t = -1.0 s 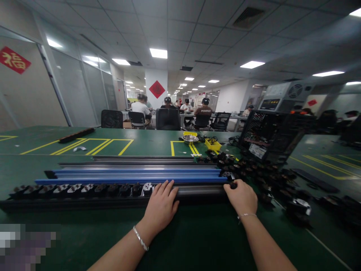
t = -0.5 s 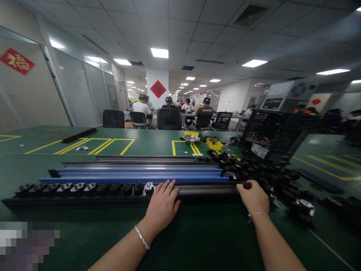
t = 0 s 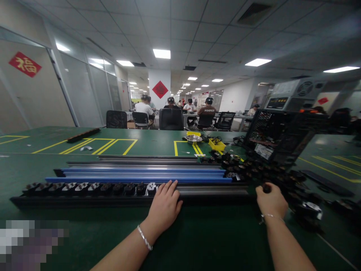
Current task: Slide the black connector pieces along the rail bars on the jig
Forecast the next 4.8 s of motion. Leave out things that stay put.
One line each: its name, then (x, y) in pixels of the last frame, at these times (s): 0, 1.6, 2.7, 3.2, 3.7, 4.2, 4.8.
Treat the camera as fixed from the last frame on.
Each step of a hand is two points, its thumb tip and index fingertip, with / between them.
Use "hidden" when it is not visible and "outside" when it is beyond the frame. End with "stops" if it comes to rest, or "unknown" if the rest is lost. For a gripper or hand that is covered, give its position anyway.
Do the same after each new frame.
black connector piece with silver top: (152, 188) (152, 188) (154, 189) (162, 189) (168, 189) (173, 188) (182, 189)
left hand: (181, 201)/(180, 196) (181, 201)/(180, 196) (152, 192)/(157, 183) (159, 191)/(164, 182) (166, 192)/(171, 181) (171, 192)/(173, 182) (174, 194)/(177, 186)
right hand: (260, 187)/(265, 185) (261, 186)/(262, 183) (217, 185)/(217, 177) (217, 185)/(216, 178) (218, 185)/(217, 184) (197, 191)/(194, 183) (181, 192)/(183, 184)

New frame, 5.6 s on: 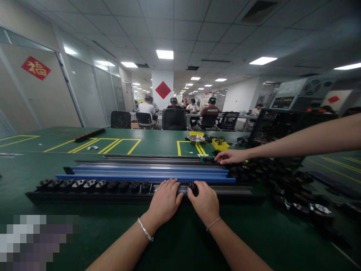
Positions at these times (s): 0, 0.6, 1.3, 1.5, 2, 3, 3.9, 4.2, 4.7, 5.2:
black connector piece with silver top: (193, 188) (197, 188) (199, 187) (199, 187) (205, 187) (223, 185) (238, 185) (243, 185) (252, 186) (259, 187)
right hand: (192, 188)/(193, 184) (195, 188)/(196, 185) (197, 187)/(199, 184) (198, 187)/(199, 185) (202, 186)/(204, 186) (220, 185)/(222, 184) (235, 184)/(239, 183) (239, 184)/(244, 182) (245, 184)/(252, 182) (252, 185)/(258, 183)

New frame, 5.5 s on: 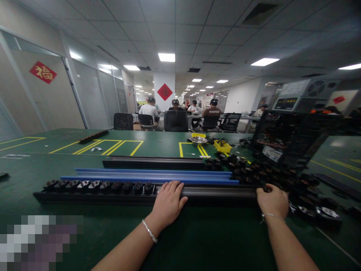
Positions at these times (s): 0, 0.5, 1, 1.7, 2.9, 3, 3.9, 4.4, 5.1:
black connector piece with silver top: (267, 190) (275, 192) hidden hidden hidden hidden hidden hidden hidden
black connector piece: (148, 188) (148, 188) (148, 188) (152, 187) (158, 188) (159, 188) (162, 188) (165, 189) (168, 188)
left hand: (186, 197)/(185, 184) (187, 197)/(185, 185) (186, 196)/(184, 185) (150, 191)/(156, 185) (154, 190)/(159, 186) (154, 190)/(160, 186) (157, 191)/(162, 186) (161, 191)/(166, 184) (165, 192)/(169, 183)
right hand: (261, 187)/(265, 185) (269, 188)/(271, 185) (269, 191)/(269, 188) (275, 200)/(272, 191) (219, 187)/(213, 183) stops

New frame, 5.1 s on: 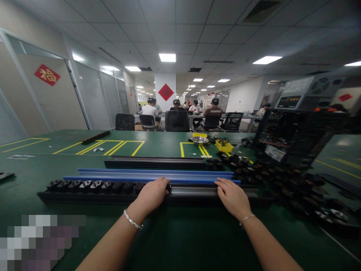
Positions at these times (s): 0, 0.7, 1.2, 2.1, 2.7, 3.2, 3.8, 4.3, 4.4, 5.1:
black connector piece: (168, 188) (171, 188) (173, 188) (175, 188) (177, 188) (180, 189) (182, 189) (185, 189) stops
left hand: (165, 191)/(169, 183) (169, 192)/(173, 183) (171, 192)/(175, 181) (174, 193)/(176, 180) (174, 192)/(178, 180) (176, 192)/(179, 181) (178, 193)/(182, 183) (179, 193)/(183, 184) stops
right hand: (221, 187)/(214, 183) (220, 187)/(214, 183) (220, 187)/(214, 183) (220, 187)/(215, 183) (220, 187)/(214, 183) (220, 187)/(214, 183) (220, 187)/(214, 183) (220, 187)/(214, 183) (220, 187)/(214, 182) (190, 191)/(191, 183)

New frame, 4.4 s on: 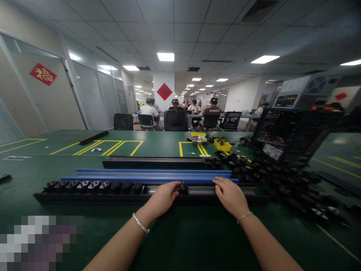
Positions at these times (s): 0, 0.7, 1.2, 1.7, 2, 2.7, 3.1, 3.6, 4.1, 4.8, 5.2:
black connector piece: (183, 188) (185, 188) (187, 188) (189, 188) (190, 187) (196, 187) (200, 188) (205, 187) (208, 188) (209, 187) (213, 186)
right hand: (218, 186)/(212, 181) (189, 190)/(189, 183) (187, 191)/(188, 184) (187, 189)/(189, 184) (189, 189)/(191, 184) (195, 189)/(196, 187) (199, 188)/(199, 187) (204, 188)/(204, 185) (206, 188)/(208, 186) (207, 187)/(209, 187) (210, 187)/(213, 188)

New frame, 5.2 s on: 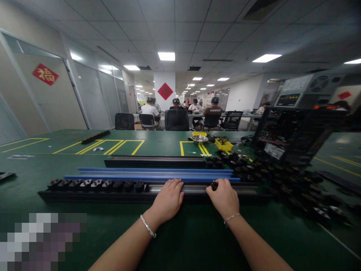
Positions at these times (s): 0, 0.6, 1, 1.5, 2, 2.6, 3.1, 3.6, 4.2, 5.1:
black connector piece: (214, 185) (219, 185) (222, 184) (226, 184) (229, 184) (235, 183) (240, 183) (245, 183) (250, 184) (256, 184)
right hand: (212, 186)/(215, 187) (216, 185)/(220, 185) (219, 185)/(224, 184) (222, 185)/(227, 183) (225, 184)/(231, 183) (230, 183)/(236, 183) (234, 183)/(240, 183) (239, 183)/(245, 184) (243, 182)/(251, 183) (249, 183)/(258, 183)

